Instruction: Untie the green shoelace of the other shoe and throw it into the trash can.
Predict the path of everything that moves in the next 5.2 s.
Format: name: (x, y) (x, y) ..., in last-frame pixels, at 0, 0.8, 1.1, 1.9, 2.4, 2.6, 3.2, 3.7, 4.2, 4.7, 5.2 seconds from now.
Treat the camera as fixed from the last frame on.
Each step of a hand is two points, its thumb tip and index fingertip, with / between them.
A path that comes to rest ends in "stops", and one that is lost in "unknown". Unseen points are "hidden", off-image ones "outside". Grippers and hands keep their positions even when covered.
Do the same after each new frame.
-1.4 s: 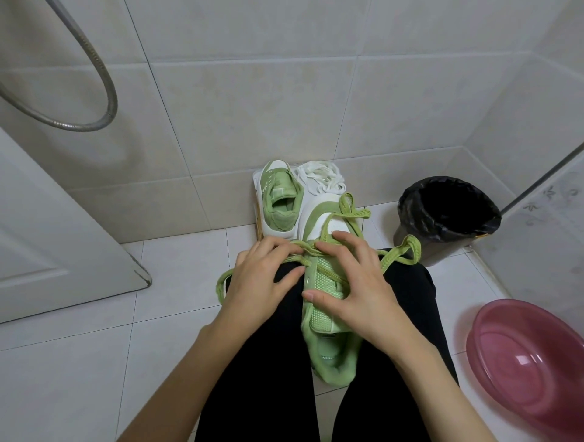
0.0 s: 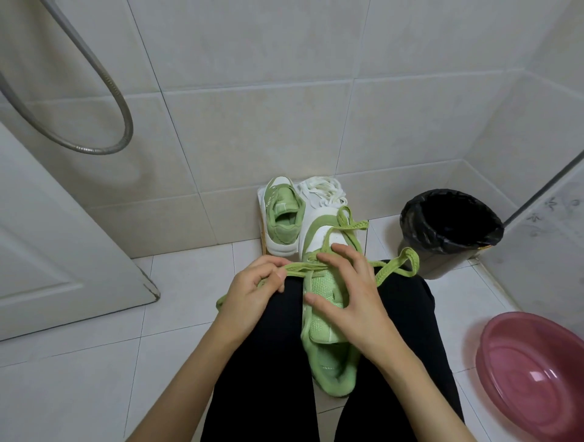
green shoelace: (310, 266) (305, 259) (311, 257) (311, 258) (334, 265) (336, 265) (348, 286) (344, 305) (353, 295) (342, 276) (323, 266)
left hand: (286, 271)/(284, 296) (272, 265)/(278, 283) (293, 277)/(298, 267) (279, 272)/(279, 277) (350, 364)/(348, 346) (335, 289)/(335, 290) (332, 270)/(312, 239) (342, 292)/(308, 236) (349, 302)/(319, 237) (327, 263)/(320, 253) (301, 255)/(297, 262)
right hand: (305, 294)/(314, 258) (303, 273)/(304, 279) (313, 275)/(312, 281) (306, 275)/(301, 275) (372, 282)/(355, 260) (355, 246)/(345, 215) (370, 262)/(366, 268) (320, 253)/(332, 260) (327, 266)/(362, 284) (356, 250)/(351, 255) (316, 269)/(322, 266)

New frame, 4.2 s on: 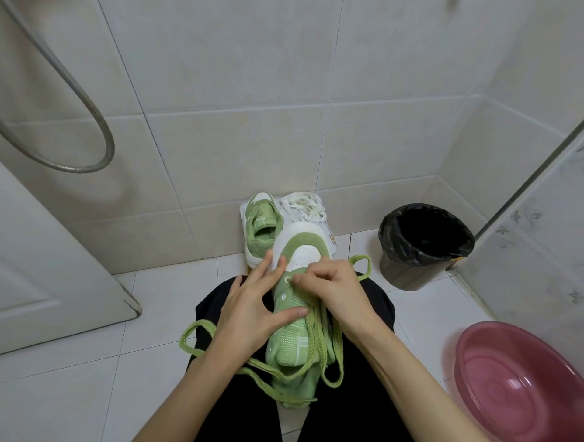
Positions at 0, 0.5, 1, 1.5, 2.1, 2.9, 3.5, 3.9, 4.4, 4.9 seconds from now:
green and white sneaker: (296, 312) (295, 311) (290, 312) (287, 310) (287, 302) (288, 298) (294, 296) (294, 294) (293, 294) (300, 296)
green shoelace: (314, 305) (305, 288) (291, 279) (288, 270) (290, 266) (282, 261) (291, 261) (288, 257) (296, 269) (312, 262)
left hand: (309, 312)/(284, 251) (293, 276)/(287, 266) (270, 268)/(265, 275) (274, 261)/(270, 266) (273, 264)/(270, 258) (276, 261)/(269, 258) (279, 264)/(276, 258) (279, 258)/(275, 257) (293, 250)/(291, 245) (321, 275)/(306, 232)
right hand: (291, 278)/(322, 295) (317, 263)/(312, 268) (284, 282)/(290, 279) (269, 274)/(289, 272) (263, 293)/(281, 292) (267, 282)/(275, 286) (272, 277)/(282, 284) (274, 274)/(284, 280) (303, 265)/(303, 256) (325, 256)/(323, 261)

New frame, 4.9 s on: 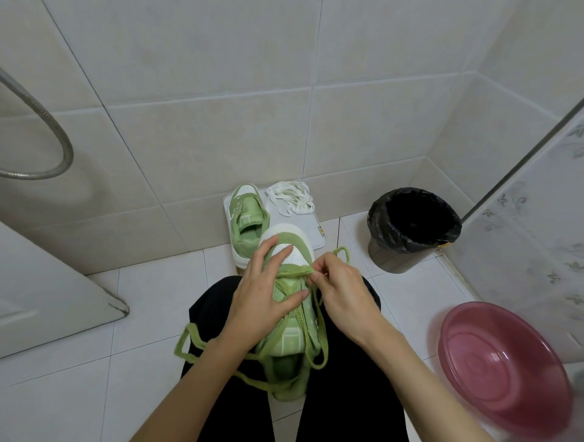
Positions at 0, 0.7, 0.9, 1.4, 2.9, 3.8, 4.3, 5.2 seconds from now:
green shoelace: (301, 277) (296, 281) (299, 286) (307, 266) (304, 276) (300, 277) (306, 277) (302, 286)
left hand: (311, 289)/(294, 243) (308, 304)/(291, 244) (309, 306)/(292, 245) (307, 301)/(290, 242) (283, 262)/(287, 275) (290, 252)/(279, 264) (294, 237)/(306, 225) (281, 244)/(292, 229)
right hand: (314, 270)/(312, 276) (298, 253)/(296, 260) (301, 267)/(304, 278) (314, 240)/(305, 277) (322, 258)/(317, 294) (311, 265)/(317, 294) (315, 236)/(314, 265) (315, 273)/(314, 294)

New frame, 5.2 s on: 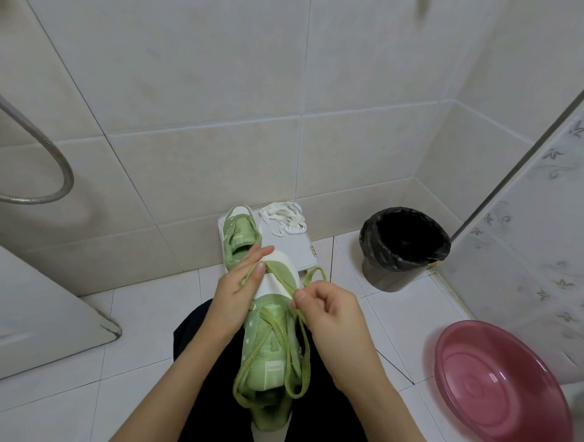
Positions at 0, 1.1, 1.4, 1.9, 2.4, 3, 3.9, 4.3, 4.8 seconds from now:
green shoelace: (285, 305) (286, 302) (288, 305) (292, 297) (287, 297) (288, 291) (271, 303) (287, 302) (292, 304)
left hand: (266, 264)/(278, 249) (279, 267)/(285, 266) (283, 279)/(283, 251) (277, 275)/(291, 259) (271, 248)/(282, 261) (284, 271)/(301, 256) (267, 241)/(280, 252) (283, 275)/(283, 275) (300, 313)/(290, 253)
right hand: (296, 292)/(295, 312) (305, 268)/(295, 267) (306, 265)/(295, 264) (315, 258)/(305, 269) (306, 276)/(297, 281) (298, 278)/(293, 292) (278, 291)/(296, 315) (300, 304)/(303, 307) (288, 263)/(299, 277)

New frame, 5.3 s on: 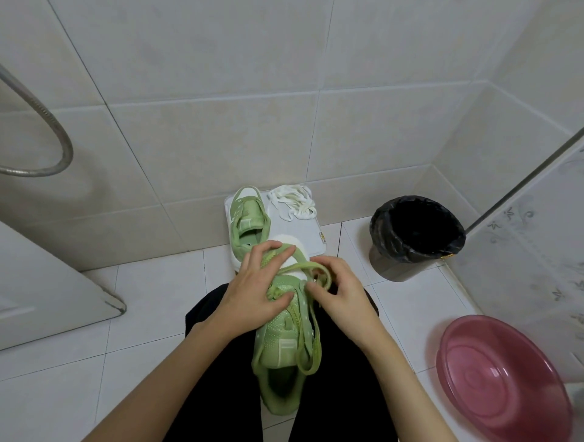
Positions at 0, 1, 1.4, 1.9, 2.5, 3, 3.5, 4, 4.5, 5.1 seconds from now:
green and white sneaker: (283, 322) (288, 321) (287, 321) (280, 324) (284, 329) (286, 326) (292, 323) (296, 323) (294, 324) (291, 325)
green shoelace: (301, 278) (308, 276) (306, 277) (302, 288) (288, 334) (265, 330) (229, 316) (213, 316) (239, 340) (209, 333)
left hand: (294, 290)/(295, 243) (301, 285)/(296, 243) (299, 284)/(295, 242) (270, 291)/(279, 274) (273, 285)/(269, 279) (259, 277)/(261, 302) (218, 265)/(210, 289) (201, 245)/(201, 264) (286, 282)/(265, 296) (245, 276)/(231, 281)
right hand: (306, 282)/(305, 266) (315, 278)/(315, 281) (313, 282)/(314, 285) (342, 304)/(329, 309) (286, 283)/(277, 278) (262, 298)/(277, 285) (272, 295)/(288, 285) (279, 293)/(294, 285) (275, 295)/(280, 271) (273, 295)/(274, 272)

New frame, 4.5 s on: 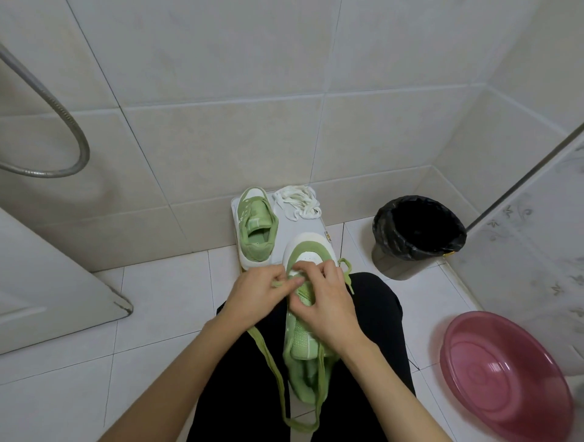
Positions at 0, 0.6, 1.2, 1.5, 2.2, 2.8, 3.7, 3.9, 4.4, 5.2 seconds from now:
green shoelace: (255, 333) (228, 326) (240, 337) (210, 311) (244, 342) (213, 328) (233, 297) (237, 319) (234, 337) (236, 348)
left hand: (300, 276)/(279, 290) (262, 271)/(246, 276) (280, 274)/(269, 295) (221, 269)/(206, 295) (297, 276)/(282, 288) (214, 267)/(209, 294) (227, 266)/(216, 291) (244, 268)/(242, 287) (292, 274)/(277, 293) (272, 267)/(274, 286)
right hand: (290, 289)/(293, 266) (287, 289)/(288, 268) (289, 290)/(290, 266) (292, 292)/(293, 268) (288, 290)/(291, 266) (289, 289)/(289, 267) (288, 291)/(289, 270) (290, 288)/(291, 270) (289, 287)/(288, 269) (304, 287)/(306, 273)

